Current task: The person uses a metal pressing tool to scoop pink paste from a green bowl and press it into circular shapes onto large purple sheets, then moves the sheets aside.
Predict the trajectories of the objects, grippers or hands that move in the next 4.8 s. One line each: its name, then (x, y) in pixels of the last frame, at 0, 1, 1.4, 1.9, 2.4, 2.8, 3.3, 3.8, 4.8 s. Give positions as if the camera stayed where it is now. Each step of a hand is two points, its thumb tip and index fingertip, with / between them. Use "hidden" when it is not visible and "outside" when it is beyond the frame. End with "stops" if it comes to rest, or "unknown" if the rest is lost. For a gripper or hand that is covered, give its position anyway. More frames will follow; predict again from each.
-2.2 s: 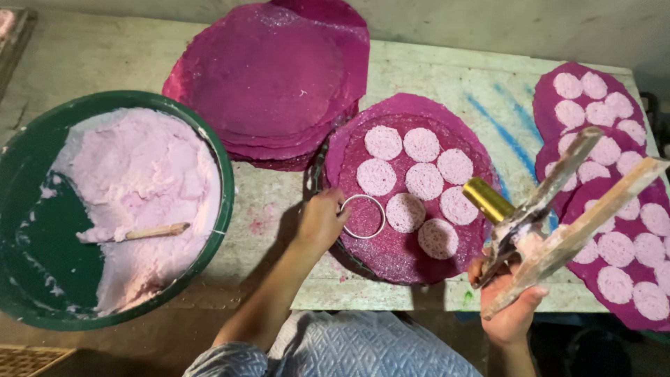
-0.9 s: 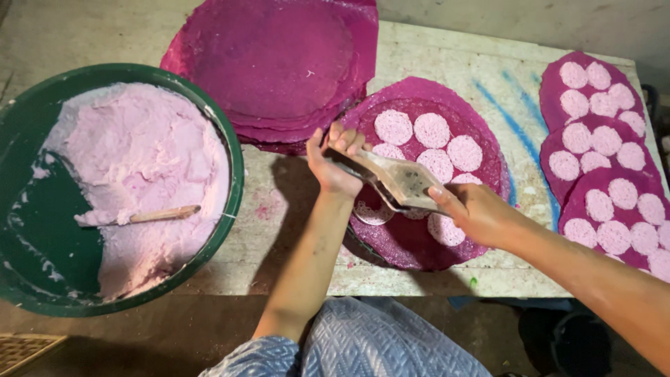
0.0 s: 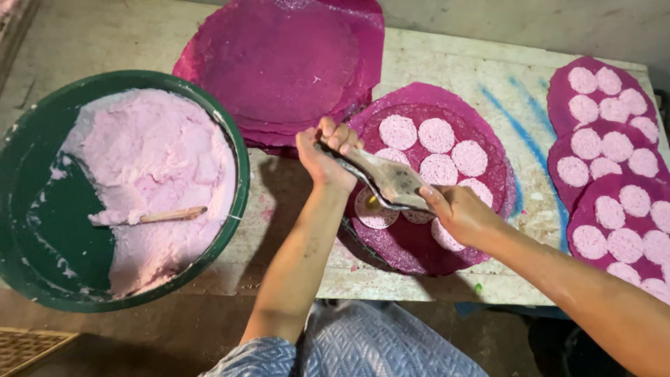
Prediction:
metal dough press with brass nozzle: (392, 182) (382, 82) (275, 118) (284, 111) (284, 111) (284, 111) (284, 111) (284, 111) (299, 69)
white ring mold: (376, 207) (346, 209) (271, 242) (278, 234) (278, 234) (278, 234) (278, 234) (278, 234) (287, 205)
purple sheet with nine pink rounds: (429, 186) (429, 186) (429, 186) (422, 191) (415, 188) (445, 189) (538, 125) (531, 113) (530, 93)
left hand: (315, 129)/(326, 137) (364, 235)/(319, 191) (289, 253)/(251, 222) (344, 187)/(344, 169) (357, 180)/(360, 163) (431, 148)/(441, 133) (520, 86)/(534, 71) (490, 102)/(496, 84) (287, 234)/(288, 225)
right hand: (426, 187)/(436, 210) (418, 118)/(399, 136) (294, 141)/(303, 131) (504, 176)/(508, 166) (488, 174)/(494, 167) (536, 153)/(538, 153) (656, 93)/(662, 92) (626, 98)/(641, 86) (311, 116)/(320, 87)

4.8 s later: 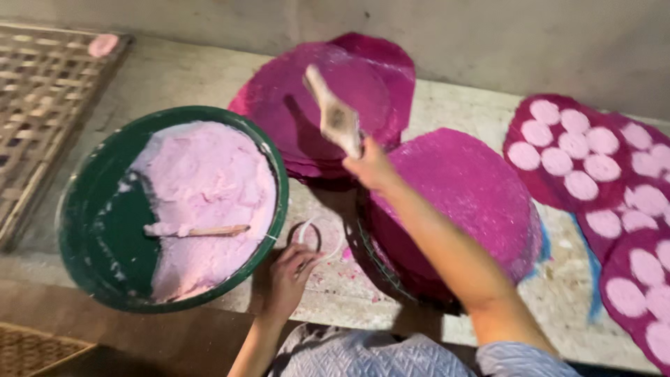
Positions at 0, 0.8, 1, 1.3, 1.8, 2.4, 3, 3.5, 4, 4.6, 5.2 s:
metal dough press with brass nozzle: (338, 120) (447, 337) (452, 352) (347, 338) (146, 226) (92, 206) (90, 204) (116, 208) (112, 205) (110, 205) (92, 202)
white ring mold: (319, 236) (408, 226) stops
wooden-handled spatula: (209, 230) (209, 230) (209, 230) (209, 230) (209, 230) (170, 174) (219, 235) (170, 191) (146, 202) (113, 181) (118, 184)
left hand: (318, 262)/(319, 254) (438, 352)/(457, 327) (416, 357)/(427, 340) (303, 311)/(291, 316) (174, 253)/(184, 243) (125, 205)/(89, 186) (121, 196)/(91, 176) (160, 214)/(136, 175) (144, 207)/(141, 204) (141, 209)/(144, 191) (115, 204)/(91, 170)
right hand: (345, 159)/(355, 136) (523, 355)/(503, 294) outside/(515, 339) (449, 358)/(448, 339) (214, 148)/(182, 119) (214, 161)/(211, 158) (255, 239)/(228, 239) (223, 189)/(213, 182) (220, 201)/(205, 195) (205, 174)/(178, 162) (203, 179)/(179, 172)

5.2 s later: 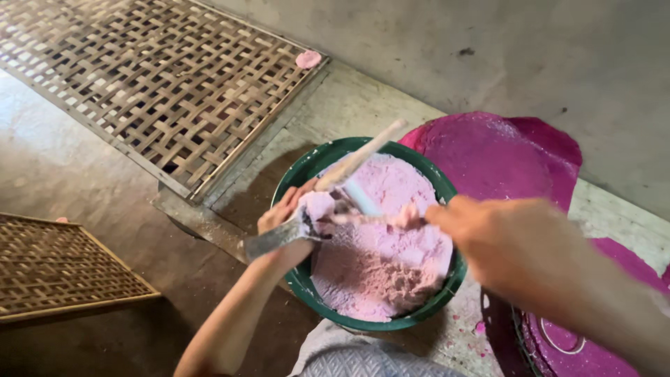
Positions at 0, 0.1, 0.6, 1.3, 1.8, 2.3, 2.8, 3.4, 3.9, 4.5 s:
metal dough press with brass nozzle: (319, 212) (330, 217) (319, 208) (308, 193) (314, 174) (328, 186) (550, 347) outside outside outside
wooden-handled spatula: (393, 219) (389, 201) (388, 222) (352, 186) (364, 208) (364, 267) stops
left hand: (333, 218)/(323, 182) (329, 216)/(321, 176) (326, 222)/(316, 182) (322, 198)/(305, 173) (326, 190)/(304, 151) (336, 222)/(338, 203) (529, 356)/(525, 330) outside (644, 313)/outside (596, 257)/(629, 242)
right hand: (461, 238)/(425, 219) (474, 231)/(444, 209) (449, 235)/(414, 223) (391, 220)/(380, 200) (379, 225)/(375, 209) (397, 247)/(386, 219) outside outside outside outside

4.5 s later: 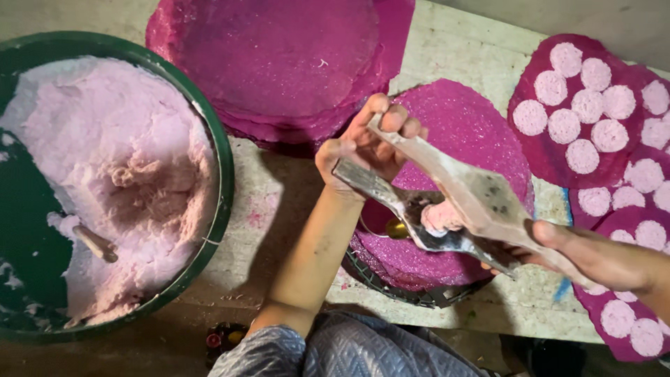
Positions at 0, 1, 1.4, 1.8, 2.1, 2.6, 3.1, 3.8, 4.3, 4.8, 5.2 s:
metal dough press with brass nozzle: (455, 209) (437, 194) (411, 199) (430, 194) (426, 190) (491, 203) (551, 226) (446, 177) (402, 145) (406, 128) (403, 144)
white ring mold: (383, 217) (383, 217) (383, 217) (383, 217) (383, 217) (384, 213) (389, 188) (382, 166) stops
left hand: (345, 148)/(382, 111) (350, 108)/(370, 109) (312, 107)/(345, 110) (347, 103)/(370, 104) (353, 94)/(377, 101) (380, 247)/(384, 173) (390, 222)/(383, 143) (333, 76)/(422, 49) (300, 70)/(322, 77) (320, 57)/(335, 65) (325, 68)/(336, 77)
right hand: (541, 226)/(494, 236) (482, 220)/(465, 233) (462, 228)/(448, 257) (478, 221)/(464, 252) (472, 220)/(448, 220) (553, 278)/(495, 236) (607, 307)/(546, 215) (492, 189)/(461, 220) (445, 149)/(455, 199) (449, 139)/(443, 155) (449, 148)/(454, 190)

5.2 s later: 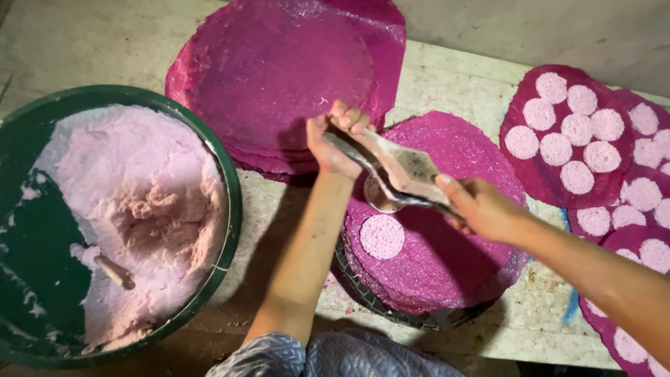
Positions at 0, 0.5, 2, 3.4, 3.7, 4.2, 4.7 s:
metal dough press with brass nozzle: (399, 175) (400, 158) (559, 287) (375, 192) (389, 190) (384, 196) (412, 225)
round purple sheet: (434, 212) (434, 212) (430, 232) (423, 220) stops
left hand: (326, 112)/(336, 118) (322, 103)/(336, 107) (340, 195)/(338, 175) (298, 134)/(310, 147) (321, 139)/(330, 154) (325, 136)/(322, 155) (414, 274)/(432, 216)
right hand: (441, 177)/(450, 216) (438, 170)/(441, 195) (593, 338)/(526, 309) (409, 199)/(423, 224) (427, 200)/(437, 214) (416, 205)/(424, 227) (484, 297)/(498, 263)

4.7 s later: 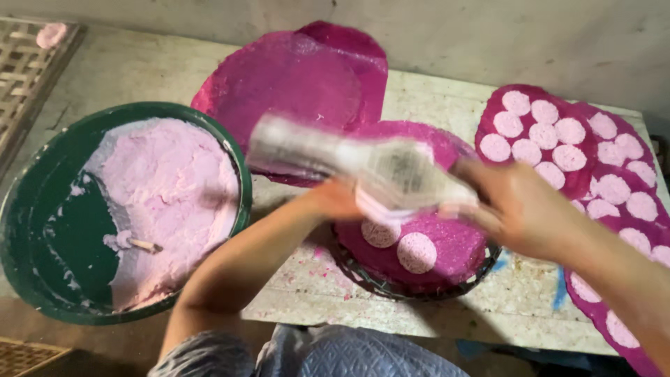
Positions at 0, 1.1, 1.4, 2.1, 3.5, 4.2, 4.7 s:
metal dough press with brass nozzle: (389, 178) (130, 236) (58, 199) outside outside (14, 161) (41, 168)
wooden-handled spatula: (141, 245) (141, 245) (141, 245) (166, 141) (81, 163) (139, 173) (104, 187)
left hand: (396, 222)/(408, 176) (108, 274)/(146, 247) (79, 225)/(90, 221) outside (21, 178)/outside (41, 172)/outside (48, 168)/outside
right hand: (444, 217)/(460, 202) (264, 152)/(247, 154) (139, 212)/(138, 184) (171, 151)/(162, 134) (118, 188)/(104, 168) (152, 196)/(155, 192) (122, 190)/(113, 175)

